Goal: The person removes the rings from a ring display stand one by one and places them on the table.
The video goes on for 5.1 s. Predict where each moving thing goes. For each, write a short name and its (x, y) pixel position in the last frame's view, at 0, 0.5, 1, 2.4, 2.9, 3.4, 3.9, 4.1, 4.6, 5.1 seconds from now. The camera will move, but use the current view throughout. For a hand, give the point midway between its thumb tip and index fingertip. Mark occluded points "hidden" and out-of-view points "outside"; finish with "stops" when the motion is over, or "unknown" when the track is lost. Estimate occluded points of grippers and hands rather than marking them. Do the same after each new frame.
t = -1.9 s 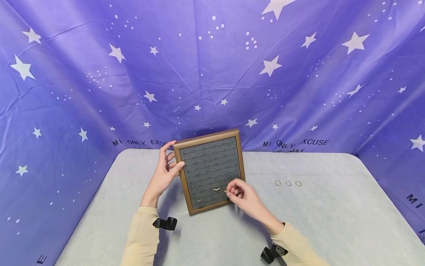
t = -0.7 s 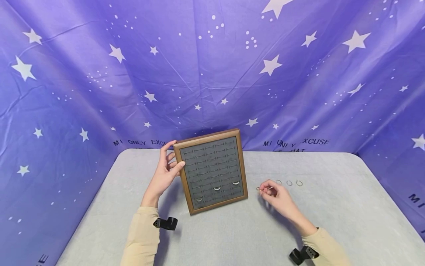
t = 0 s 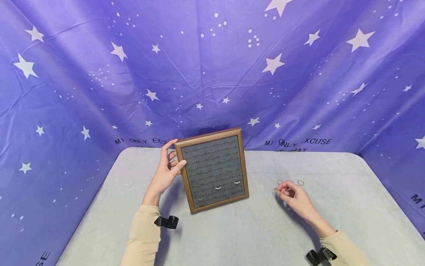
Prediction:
thick gold ring: (276, 190) (290, 189) (305, 187) (310, 182) stops
right hand: (281, 194) (296, 193) (312, 190) (316, 185) (310, 184) (293, 183) (277, 185) (271, 185) (253, 185) (236, 188)

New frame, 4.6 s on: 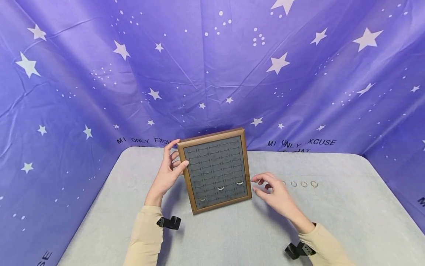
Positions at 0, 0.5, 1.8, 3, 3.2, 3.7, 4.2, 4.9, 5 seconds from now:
silver ring: (220, 188) (220, 188) (220, 189) (238, 189) (241, 188) (251, 188) (261, 187) (274, 186) (275, 186)
right hand: (257, 186) (239, 189) (223, 194) (242, 194) (244, 193) (254, 192) (264, 191) (278, 190) (280, 190)

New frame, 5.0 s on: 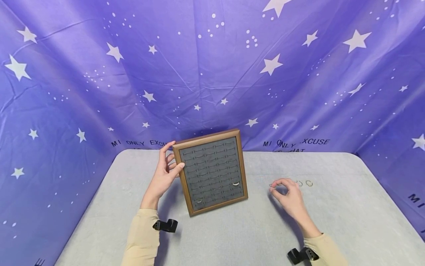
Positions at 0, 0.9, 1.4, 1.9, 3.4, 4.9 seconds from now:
silver ring: (271, 186) (280, 190) stops
right hand: (275, 189) (284, 192) (285, 193) (285, 190) (242, 188) (241, 191)

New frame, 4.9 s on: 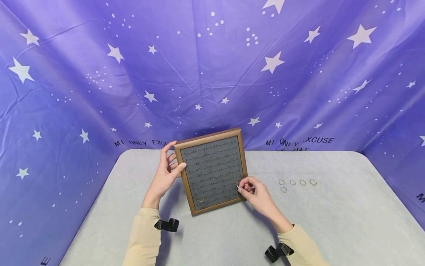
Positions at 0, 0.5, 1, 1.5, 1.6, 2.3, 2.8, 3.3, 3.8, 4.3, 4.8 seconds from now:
silver ring: (238, 185) (242, 186) (248, 187) (256, 187) (258, 187) (270, 187) (281, 187) (289, 189) (294, 191) stops
right hand: (243, 190) (245, 191) (251, 191) (258, 192) (260, 192) (274, 190) (284, 190) (293, 192) (299, 193) stops

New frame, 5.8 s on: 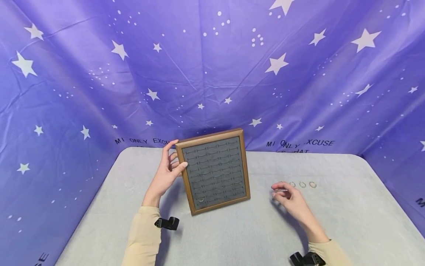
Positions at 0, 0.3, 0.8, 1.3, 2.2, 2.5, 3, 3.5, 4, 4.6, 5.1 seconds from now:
thin gold ring: (201, 200) (201, 200) (201, 200) (201, 200) (201, 200) (202, 204) (204, 206) (213, 204) (229, 199) (240, 196) (256, 192)
right hand: (276, 192) (263, 193) (238, 196) (217, 202) (205, 208) (205, 208) (206, 210) (215, 207) (231, 200) (243, 198) (259, 196)

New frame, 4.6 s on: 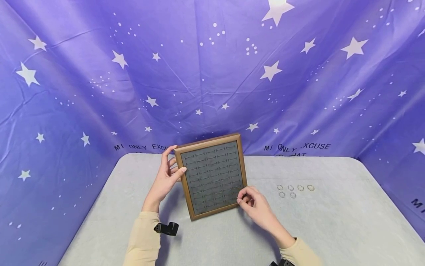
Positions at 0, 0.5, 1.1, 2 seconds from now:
thin gold ring: (238, 199) (254, 195) (271, 189) (301, 193)
right hand: (241, 201) (257, 199) (276, 193) (305, 194)

